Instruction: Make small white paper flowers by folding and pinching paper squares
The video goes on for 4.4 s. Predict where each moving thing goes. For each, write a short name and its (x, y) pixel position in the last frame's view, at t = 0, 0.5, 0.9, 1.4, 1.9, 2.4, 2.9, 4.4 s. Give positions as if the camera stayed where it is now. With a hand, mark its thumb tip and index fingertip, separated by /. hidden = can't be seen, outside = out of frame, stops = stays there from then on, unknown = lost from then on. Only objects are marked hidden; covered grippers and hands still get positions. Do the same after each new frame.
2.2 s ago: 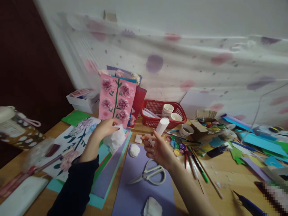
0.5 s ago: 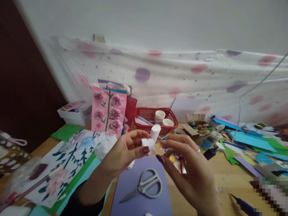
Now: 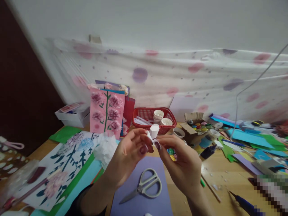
small white tissue squares: (151, 137) (152, 140) (151, 134) (150, 139) (150, 153) (152, 150) (150, 148) (148, 144)
left hand: (149, 145)/(146, 133) (146, 138)/(136, 129) (138, 133)/(127, 124) (150, 143)/(138, 132) (155, 159)/(145, 142) (149, 152)/(147, 154) (143, 147)/(143, 137) (141, 143)/(144, 141)
right hand: (158, 145)/(155, 146) (162, 144)/(160, 145) (168, 137)/(168, 136) (159, 150)/(153, 142) (154, 153)/(146, 155) (156, 147)/(152, 147) (155, 150)/(153, 147) (153, 149)/(147, 146)

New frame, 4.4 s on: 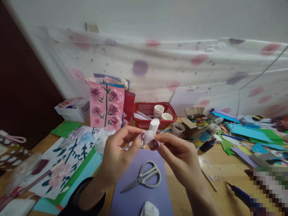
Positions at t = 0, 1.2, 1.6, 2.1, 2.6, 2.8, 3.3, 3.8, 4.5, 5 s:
small white tissue squares: (148, 137) (140, 131) (109, 138) hidden hidden hidden hidden hidden hidden hidden
stack of white tissue squares: (150, 209) (150, 209) (150, 209) (150, 209) outside (156, 199) (146, 165) (145, 165) (156, 173) (150, 172)
small white tissue squares: hidden hidden hidden hidden hidden hidden hidden hidden (137, 161) (139, 169)
left hand: (142, 136)/(144, 135) (128, 126)/(129, 124) (107, 134)/(106, 136) (103, 135)/(104, 131) (130, 165)/(134, 161) (144, 200)/(146, 179) (141, 162)/(144, 160) (138, 163)/(138, 162) (137, 161)/(133, 156) (141, 172)/(136, 171)
right hand: (154, 143)/(148, 140) (155, 141)/(152, 143) (117, 151)/(113, 153) (140, 192)/(140, 183) (147, 214)/(146, 210) (153, 191)/(155, 191) (146, 158)/(145, 157) (147, 159)/(144, 155) (150, 165)/(152, 169) (141, 171)/(145, 174)

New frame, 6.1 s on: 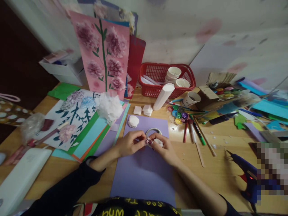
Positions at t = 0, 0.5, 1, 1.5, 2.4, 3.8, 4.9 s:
small white tissue squares: (148, 141) (148, 137) (148, 136) (149, 138) (149, 142) (147, 133) (148, 136)
left hand: (148, 142)/(145, 144) (142, 132)/(137, 132) (140, 135)/(147, 134) (147, 139)/(149, 137) (148, 141)/(145, 142) (141, 132)/(142, 135) (142, 136)/(145, 131)
right hand: (148, 141)/(149, 145) (155, 139)/(156, 141) (154, 137)/(155, 140) (153, 138)/(151, 141) (150, 140)/(150, 142) (154, 136)/(154, 138) (153, 139)/(151, 138)

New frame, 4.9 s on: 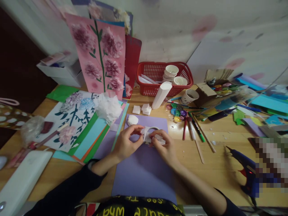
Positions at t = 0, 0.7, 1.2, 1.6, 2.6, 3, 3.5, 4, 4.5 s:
stack of white tissue squares: (160, 140) (158, 139) (158, 141) (160, 139) (154, 140) (152, 138) (156, 136) (156, 144) (157, 141)
small white tissue squares: (147, 135) (145, 135) (143, 131) (145, 132) (106, 104) hidden hidden hidden hidden
small white tissue squares: hidden hidden hidden hidden hidden hidden (142, 132) (145, 142) (145, 136)
left hand: (142, 135)/(144, 130) (142, 132)/(146, 131) (137, 126)/(139, 126) (138, 127)/(142, 127) (109, 108)/(102, 99) (146, 139)/(148, 131) (142, 134)/(140, 127) (146, 147)/(143, 143) (141, 135)/(143, 138)
right hand: (152, 138)/(150, 137) (149, 137)/(148, 137) (150, 135)/(148, 136) (150, 134)/(150, 137) (153, 128)/(146, 128) (156, 130)/(148, 127) (154, 133)/(153, 126) (144, 141)/(145, 147) (146, 138)/(145, 142)

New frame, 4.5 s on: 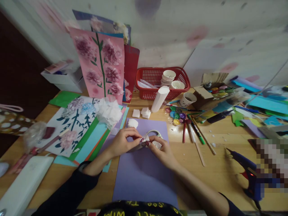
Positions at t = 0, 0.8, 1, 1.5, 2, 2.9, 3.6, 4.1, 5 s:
left hand: (141, 139)/(143, 141) (133, 126)/(134, 126) (137, 136)/(144, 140) (143, 140)/(147, 141) (136, 128)/(138, 128) (143, 140)/(147, 140) (143, 140)/(145, 140) (142, 139)/(144, 139) (143, 135)/(141, 136)
right hand: (146, 141)/(145, 145) (147, 141)/(149, 145) (147, 141)/(149, 145) (146, 142)/(147, 146) (149, 142)/(151, 146) (147, 142)/(145, 145) (148, 141)/(146, 144) (149, 141)/(146, 144) (148, 140)/(147, 138)

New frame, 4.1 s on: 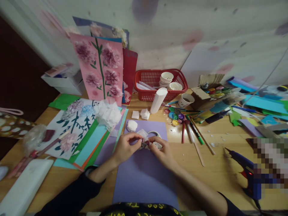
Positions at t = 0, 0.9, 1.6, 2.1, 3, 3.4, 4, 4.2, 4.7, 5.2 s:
small white tissue squares: (143, 135) (143, 137) (139, 135) (106, 114) hidden hidden hidden hidden hidden hidden
small white tissue squares: hidden hidden hidden hidden (140, 137) (142, 140) (144, 141) (144, 141) (145, 143) (145, 145)
left hand: (141, 140)/(143, 140) (142, 136)/(140, 137) (138, 133)/(139, 134) (110, 117)/(109, 112) (137, 135)/(136, 136) (142, 137)/(138, 134) (144, 141)/(140, 132) (145, 143)/(142, 139) (144, 146)/(138, 147) (148, 151)/(140, 152)
right hand: (148, 142)/(146, 145) (147, 141)/(146, 139) (144, 144)/(142, 147) (158, 130)/(149, 135) (151, 144)/(147, 136) (145, 143)/(147, 142) (147, 141)/(150, 145) (149, 139)/(148, 141) (149, 141)/(150, 149) (147, 142)/(148, 151)

